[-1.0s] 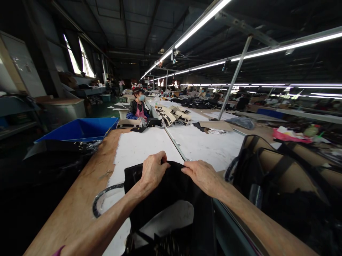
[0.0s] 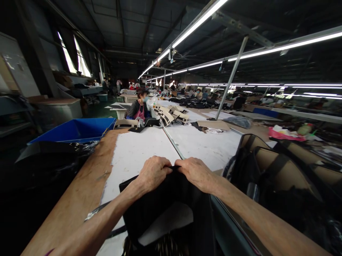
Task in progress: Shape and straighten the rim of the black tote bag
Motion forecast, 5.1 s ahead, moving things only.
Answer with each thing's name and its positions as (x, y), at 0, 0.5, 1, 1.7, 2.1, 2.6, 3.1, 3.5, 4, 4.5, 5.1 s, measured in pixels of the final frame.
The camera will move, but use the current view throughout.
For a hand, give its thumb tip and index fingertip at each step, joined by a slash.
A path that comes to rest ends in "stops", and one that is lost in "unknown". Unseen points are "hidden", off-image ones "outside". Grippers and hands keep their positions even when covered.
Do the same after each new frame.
black tote bag: (170, 202) (167, 205) (166, 211) (169, 203) (182, 195) (183, 195) (183, 194) (184, 196) (186, 196) (187, 194) (186, 197)
left hand: (169, 170)/(172, 172) (169, 170)/(172, 172) (139, 198)/(136, 180) (139, 178)/(143, 177) (161, 167)/(166, 159) (165, 167)/(170, 164) (165, 168)/(171, 166) (168, 175)/(172, 175) (167, 166)/(167, 161) (166, 166)/(165, 169) (162, 165)/(159, 171)
right hand: (181, 169)/(178, 172) (177, 171)/(174, 171) (172, 169)/(176, 178) (183, 169)/(188, 178) (200, 169)/(201, 176) (200, 167)/(201, 172) (200, 166)/(202, 172) (199, 165)/(200, 171) (200, 164)/(203, 172) stops

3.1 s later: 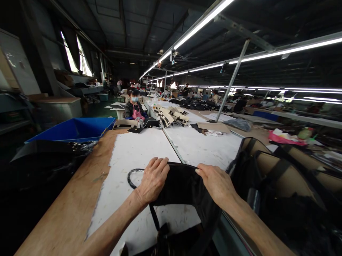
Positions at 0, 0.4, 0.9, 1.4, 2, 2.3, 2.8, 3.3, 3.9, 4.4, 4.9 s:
black tote bag: (182, 200) (182, 201) (185, 202) (185, 200) (184, 203) (175, 208) (176, 209) (178, 210) stops
left hand: (164, 172)/(170, 169) (166, 179)/(170, 179) (165, 169)/(166, 164) (164, 170)/(164, 173) (160, 169)/(157, 174) (153, 174)/(154, 175) (158, 173)/(159, 176) (158, 172)/(171, 172) (175, 175)/(177, 175) (187, 176)/(187, 176) (189, 178)/(188, 179)
right hand: (199, 170)/(201, 177) (199, 169)/(199, 175) (199, 168)/(202, 177) (200, 167)/(204, 176) (198, 169)/(204, 178) (191, 173)/(198, 182) (190, 172)/(197, 180) (191, 174)/(197, 181) (191, 176)/(200, 185) (192, 175)/(195, 184) (191, 190)/(192, 186)

